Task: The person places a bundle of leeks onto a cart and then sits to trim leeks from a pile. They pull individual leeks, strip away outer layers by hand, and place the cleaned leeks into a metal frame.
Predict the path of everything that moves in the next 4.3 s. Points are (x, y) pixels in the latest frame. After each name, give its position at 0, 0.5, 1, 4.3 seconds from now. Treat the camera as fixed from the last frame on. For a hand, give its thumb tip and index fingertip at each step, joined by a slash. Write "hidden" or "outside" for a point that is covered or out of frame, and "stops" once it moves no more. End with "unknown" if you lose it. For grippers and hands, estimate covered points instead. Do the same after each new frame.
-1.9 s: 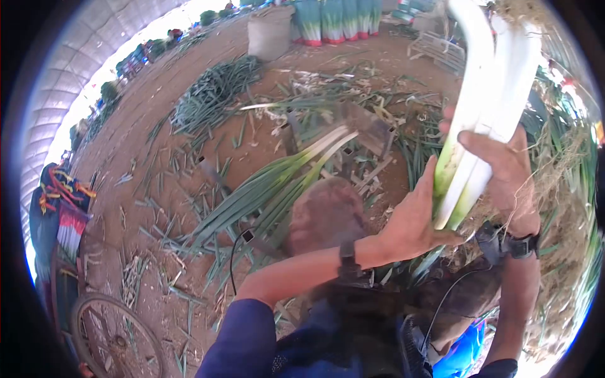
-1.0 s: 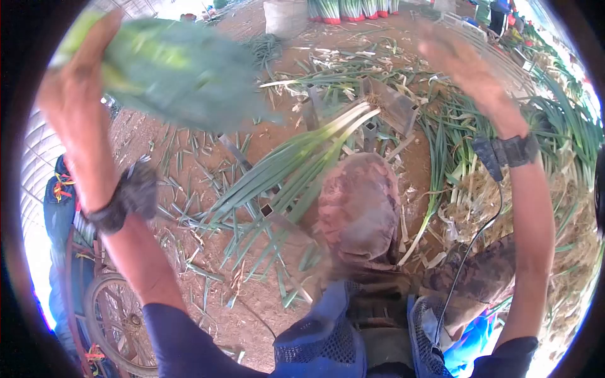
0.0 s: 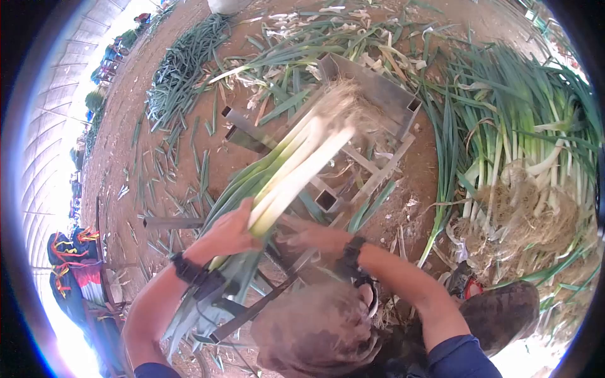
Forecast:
bunch of leeks: (265, 215) (321, 172) (318, 170) (317, 164)
left hand: (260, 243)/(251, 199) (319, 197)/(315, 160) (316, 196)/(306, 155) unknown
right hand: (287, 240)/(277, 230) (322, 259)/(313, 245) (348, 262)/(335, 247) unknown

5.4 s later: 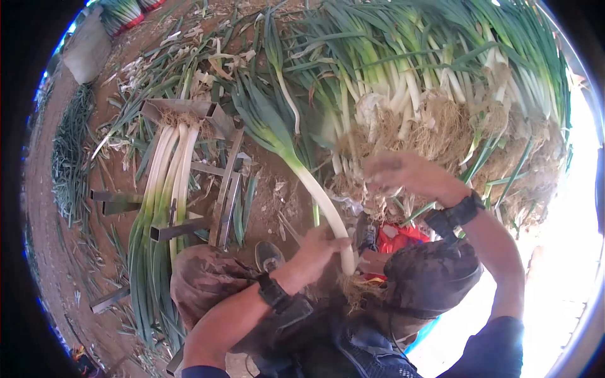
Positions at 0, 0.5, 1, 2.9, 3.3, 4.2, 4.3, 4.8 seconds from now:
bunch of leeks: (299, 170) (295, 133) (295, 125) (308, 161) (323, 213) outside outside outside
left hand: (349, 240)/(349, 230) (339, 202)/(332, 201) (342, 191)/(333, 182) (344, 228)/(340, 223) (348, 291)/(344, 280) outside outside/(379, 376) (379, 357)/(375, 311)
right hand: (380, 179)/(369, 164) (447, 80)/(458, 76) (391, 136)/(398, 112) (398, 213)/(397, 197) (330, 320)/(329, 307) unknown

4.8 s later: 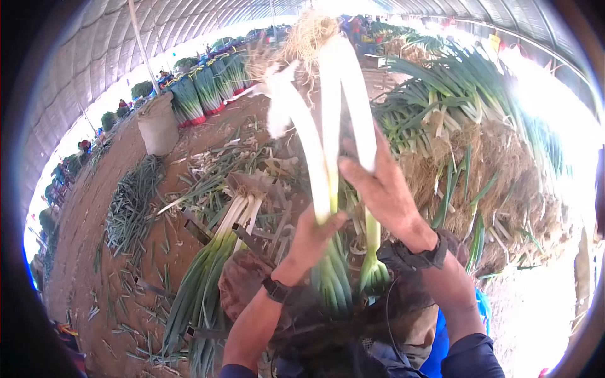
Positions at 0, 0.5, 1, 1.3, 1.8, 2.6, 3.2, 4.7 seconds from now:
bunch of leeks: (338, 194) (369, 201) (367, 197) (365, 200) (370, 213) (74, 173) (170, 262) (243, 238)
left hand: (343, 215)/(341, 202) (342, 207)/(334, 193) (357, 195)/(365, 194) (350, 200)/(363, 206) (392, 246)/(350, 207) (74, 146)/(67, 131) (165, 282)/(160, 255) (254, 263)/(256, 254)
right hand: (345, 162)/(371, 117) (372, 138)/(367, 129) (363, 164)/(353, 152) (362, 172)/(356, 161) (358, 169)/(354, 149) (296, 128)/(297, 104) (279, 265)/(276, 264) (253, 225)/(259, 206)

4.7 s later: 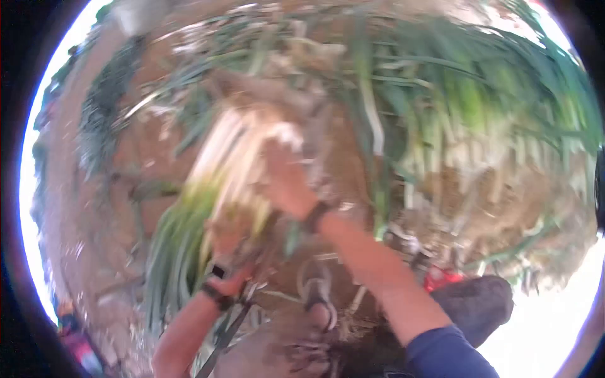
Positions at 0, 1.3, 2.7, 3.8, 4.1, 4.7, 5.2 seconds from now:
bunch of leeks with long roots: hidden hidden (576, 124) (456, 192) (473, 195) (480, 165) (502, 174)
left hand: (253, 247)/(256, 228) outside (519, 165)/(527, 154) (449, 191)/(436, 177) (474, 224)/(463, 223) (483, 207)/(475, 194) (504, 224)/(493, 204)
right hand: (255, 185)/(270, 144) (509, 212)/(509, 204) (575, 142)/(579, 137) (470, 289)/(475, 262) (473, 295)/(467, 272) (570, 166)/(579, 160) (566, 189)/(564, 189)

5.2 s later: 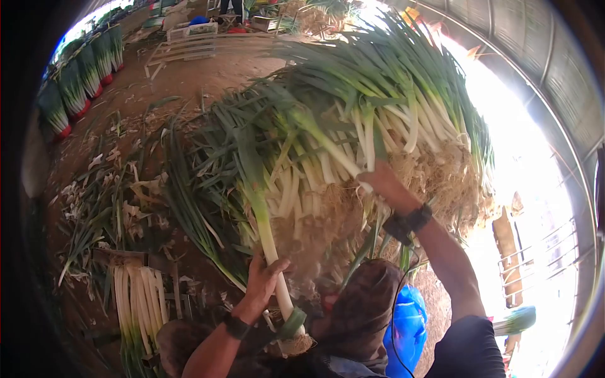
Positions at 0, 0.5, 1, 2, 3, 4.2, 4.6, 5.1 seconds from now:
bunch of leeks with long roots: (265, 227) (286, 220) (254, 227) (273, 255) (253, 377) outside outside outside
left hand: (286, 261)/(278, 249) (314, 245)/(317, 235) (280, 243)/(266, 228) (288, 271)/(285, 265) outside (226, 377)/(224, 369) (336, 370)/(305, 355) outside/(287, 371)
right hand: (358, 176)/(363, 174) (316, 242)/(323, 235) (332, 238)/(336, 222) (293, 290)/(295, 267) (307, 269)/(295, 246) outside/(408, 363) outside outside

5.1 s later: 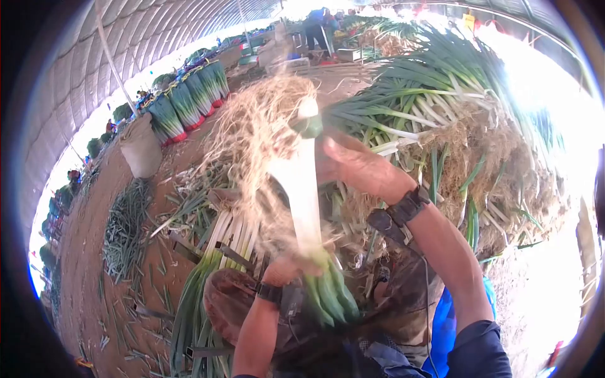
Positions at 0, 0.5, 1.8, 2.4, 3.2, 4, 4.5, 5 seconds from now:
bunch of leeks with long roots: (310, 241) (305, 251) (299, 248) (337, 213) (334, 219) (329, 234) (173, 222) (176, 246)
left hand: (319, 268)/(325, 243) (311, 280)/(320, 257) (309, 265)/(313, 246) (317, 228)/(315, 205) (339, 234)/(343, 224) (352, 240)/(347, 216) (173, 213)/(158, 167) (183, 245)/(148, 198)
right hand: (329, 140)/(306, 124) (307, 86)/(299, 70) (378, 155)/(385, 135) (328, 161)/(320, 151) (336, 152)/(311, 163) (301, 198)/(284, 184) (290, 196)/(280, 164) (284, 286)/(276, 269)

